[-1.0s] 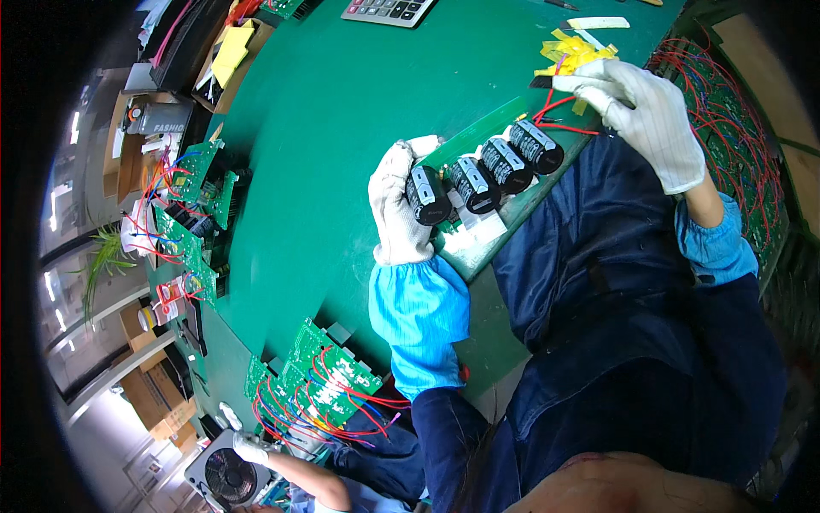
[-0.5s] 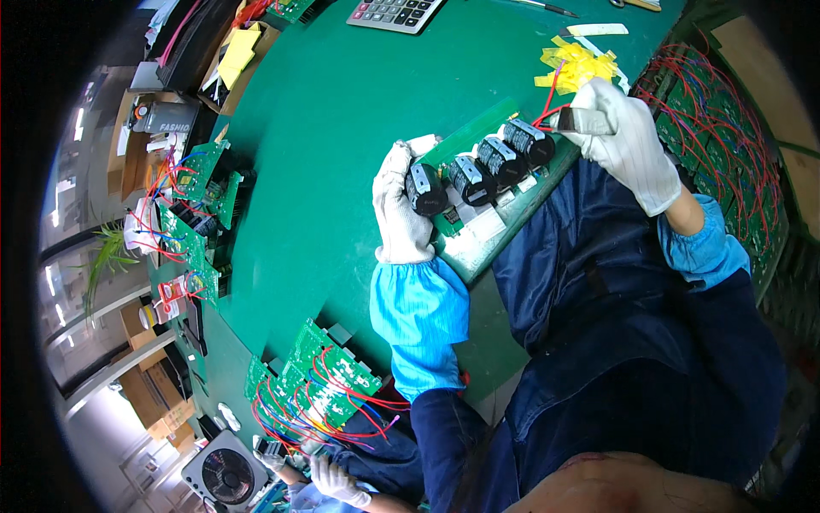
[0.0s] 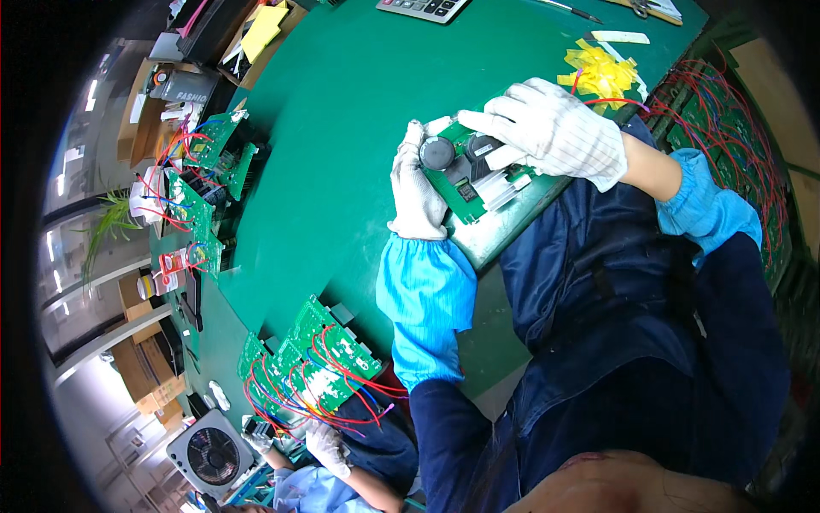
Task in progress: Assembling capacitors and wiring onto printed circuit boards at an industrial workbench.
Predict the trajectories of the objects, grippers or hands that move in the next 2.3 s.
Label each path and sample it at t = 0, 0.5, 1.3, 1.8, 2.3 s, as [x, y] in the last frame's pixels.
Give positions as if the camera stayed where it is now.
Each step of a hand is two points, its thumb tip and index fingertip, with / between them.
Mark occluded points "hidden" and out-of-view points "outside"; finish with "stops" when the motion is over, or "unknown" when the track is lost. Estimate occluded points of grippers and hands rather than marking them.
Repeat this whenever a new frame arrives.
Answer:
green circuit board with black capacitors and red and blue wires: [492, 164] [516, 90] [497, 42] [574, 64] [690, 111]
left hand: [406, 126]/[442, 124] [341, 138]/[401, 121] [374, 125]/[436, 123] [385, 124]/[452, 122] [413, 130]/[464, 113]
right hand: [499, 159]/[467, 121] [539, 108]/[524, 68] [562, 117]/[540, 76] [621, 94]/[594, 95] [697, 170]/[689, 129]

